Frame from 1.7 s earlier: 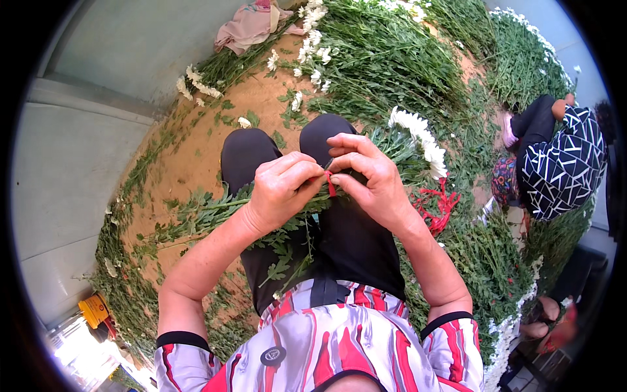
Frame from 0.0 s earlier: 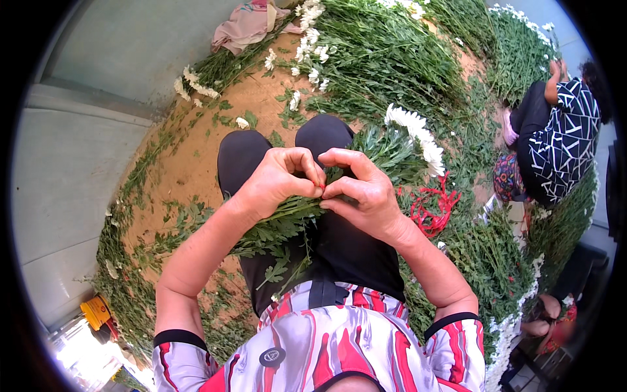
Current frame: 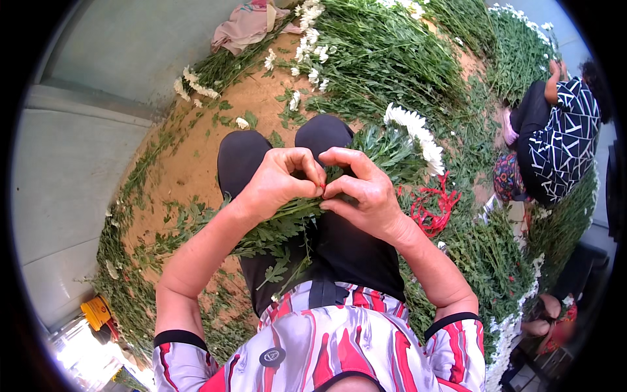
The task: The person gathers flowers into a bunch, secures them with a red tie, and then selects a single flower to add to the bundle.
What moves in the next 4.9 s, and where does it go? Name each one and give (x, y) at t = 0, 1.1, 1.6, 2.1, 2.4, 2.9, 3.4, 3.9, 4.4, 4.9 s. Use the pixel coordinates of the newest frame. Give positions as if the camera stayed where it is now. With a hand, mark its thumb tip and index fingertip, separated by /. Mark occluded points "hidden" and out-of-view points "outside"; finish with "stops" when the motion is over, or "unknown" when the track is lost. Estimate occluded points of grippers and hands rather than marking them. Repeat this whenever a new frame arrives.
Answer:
bouquet of white chrysanthemums: (313, 196) (317, 191) (315, 197) (287, 203) (320, 190) (370, 195) (455, 228) (505, 304) hidden hidden
short red tie: (322, 187) (326, 179) (332, 181) (360, 182) (391, 180) (409, 202) (430, 228) hidden hidden hidden
left hand: (318, 190)/(314, 184) (316, 163)/(317, 160) (319, 188)/(317, 182) (306, 211)/(306, 176) (222, 235)/(210, 193) (192, 198)/(196, 192) (269, 136)/(271, 132) (309, 144)/(311, 140) (282, 149)/(283, 145) (251, 132)/(249, 131)
right hand: (330, 197)/(335, 188) (336, 165)/(331, 155) (348, 167)/(349, 162) (364, 198)/(346, 165) (397, 195)/(384, 171) (383, 205)/(378, 183) (444, 231)/(452, 223) (516, 329)/(520, 324) (406, 247)/(408, 245) (459, 240)/(461, 243)

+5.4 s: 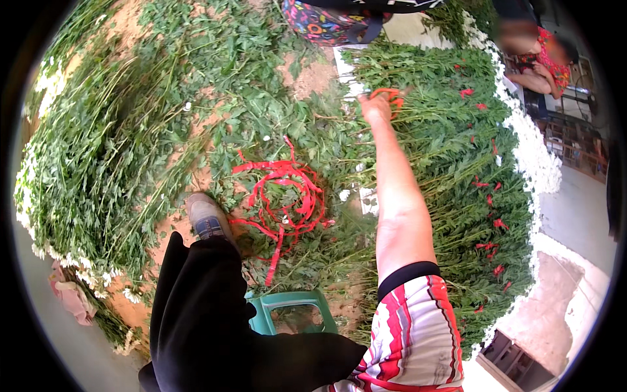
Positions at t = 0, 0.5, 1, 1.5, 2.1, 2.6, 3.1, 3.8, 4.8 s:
orange-handled scissors: (386, 98) (329, 145) (463, 283) hidden hidden hidden hidden hidden hidden
long red ribbon strip: hidden hidden hidden hidden hidden hidden hidden (255, 209) (234, 179)
left hand: (138, 367)/(138, 364) (154, 303)/(156, 286) (180, 242)/(180, 239) (181, 205)/(183, 206) (189, 215)/(193, 205) (187, 228)/(187, 214) (185, 274)/(189, 255) (149, 321)/(146, 309) (149, 378)/(142, 368)
right hand: (359, 96)/(384, 96) (338, 148)/(336, 146) (472, 305)/(466, 300) (441, 376)/(436, 377) outside outside (440, 358)/(440, 358) (279, 233)/(289, 237) (254, 181)/(256, 169)

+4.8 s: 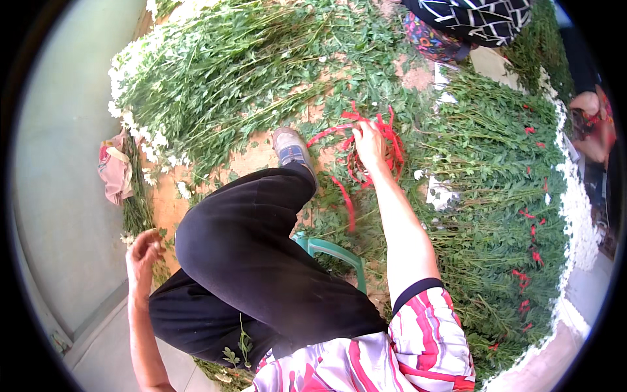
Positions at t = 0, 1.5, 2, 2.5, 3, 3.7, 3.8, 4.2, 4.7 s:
long red ribbon strip: (333, 130) (133, 205) (150, 258) (157, 238) (239, 141) (369, 124) (356, 130) hidden hidden
small bunch of white chrysanthemums: hidden hidden hidden hidden hidden hidden hidden (233, 131) (217, 137)
left hand: (157, 242)/(158, 231) (113, 269)/(122, 267) (153, 325)/(160, 325) (163, 347)/(174, 351) (176, 330)/(164, 320) (151, 233)/(148, 213) (148, 225)/(148, 209) (203, 211)/(207, 205) (242, 181)/(235, 160)
right hand: (352, 132)/(357, 125) (119, 183)/(129, 186) (107, 216)/(112, 215) (111, 170)/(120, 167) (237, 69)/(247, 70) (405, 101)/(414, 99) (403, 98)/(412, 92) (272, 117)/(264, 108) (239, 124)/(231, 121)

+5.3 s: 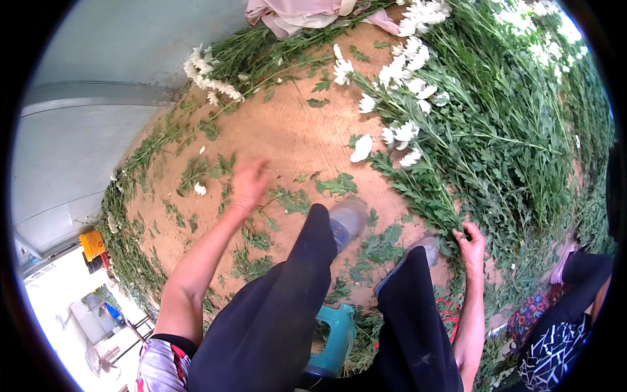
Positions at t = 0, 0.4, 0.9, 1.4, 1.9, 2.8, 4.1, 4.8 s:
small bunch of white chrysanthemums: (431, 196) (411, 209) (385, 202) (377, 203) (369, 211) (371, 198) stops
left hand: (270, 173)/(265, 161) (385, 203)/(401, 188) (371, 189)/(383, 191) (365, 186)/(377, 185) (373, 204)/(375, 202) (372, 193)/(381, 196) (365, 186)/(376, 184) (386, 192)/(391, 186)
right hand: (454, 233)/(456, 226) (439, 240)/(440, 233) (423, 238)/(426, 231) (412, 255)/(412, 251) (434, 219)/(440, 211) (398, 247)/(401, 240) (416, 263)/(416, 251) (363, 184)/(367, 175)

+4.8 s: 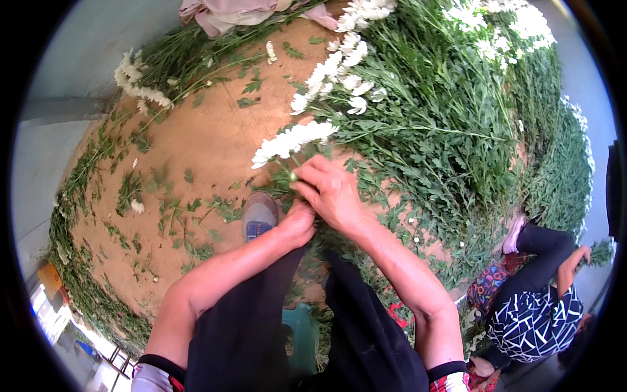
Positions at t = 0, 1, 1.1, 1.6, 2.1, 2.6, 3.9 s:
small bunch of white chrysanthemums: (309, 196) (308, 210) (308, 208) (310, 235) (303, 225) (299, 217) (308, 203)
left hand: (323, 191)/(328, 183) (309, 209)/(326, 201) (308, 206)/(324, 201) (260, 172)/(269, 174) (284, 177)/(290, 174) (301, 203)/(311, 205) (317, 204)/(323, 193)
right hand: (300, 187)/(303, 178) (338, 211)/(337, 208) (339, 212)/(338, 208) (370, 300)/(372, 298) (419, 303)/(417, 301) (406, 161)/(414, 138) (333, 201)/(335, 192)

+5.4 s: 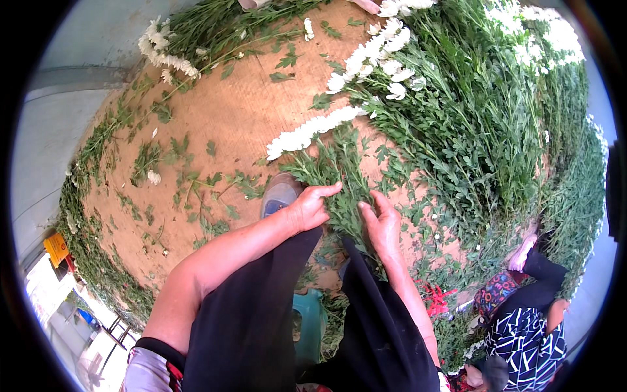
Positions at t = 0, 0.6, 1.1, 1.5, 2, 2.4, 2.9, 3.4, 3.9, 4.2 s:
small bunch of white chrysanthemums: (340, 186) (338, 190) (321, 195) (323, 196) stops
single white chrysanthemum stem: hidden hidden (398, 152) (386, 163) (372, 171) stops
single white chrysanthemum stem: hidden hidden hidden hidden (392, 149) (388, 153) (398, 165) (398, 165) (398, 165) hidden
single white chrysanthemum stem: hidden hidden hidden hidden hidden hidden hidden (409, 138) (396, 158) (383, 165)
left hand: (339, 182)/(351, 183) (335, 190)/(345, 192) (316, 175)/(329, 177) (314, 177)/(327, 179) (316, 177)/(327, 181) (316, 176)/(329, 179) (314, 176)/(324, 181) (312, 175)/(320, 181) (311, 176)/(323, 181) (314, 177)/(329, 180)
right hand: (360, 206)/(369, 193) (362, 231)/(362, 214) (401, 182)/(405, 177) (392, 201)/(395, 190) (396, 187)/(406, 173) (381, 204)/(387, 197) (389, 199)/(399, 188) (431, 173)/(438, 155) (426, 174)/(434, 162) (401, 190)/(404, 178)

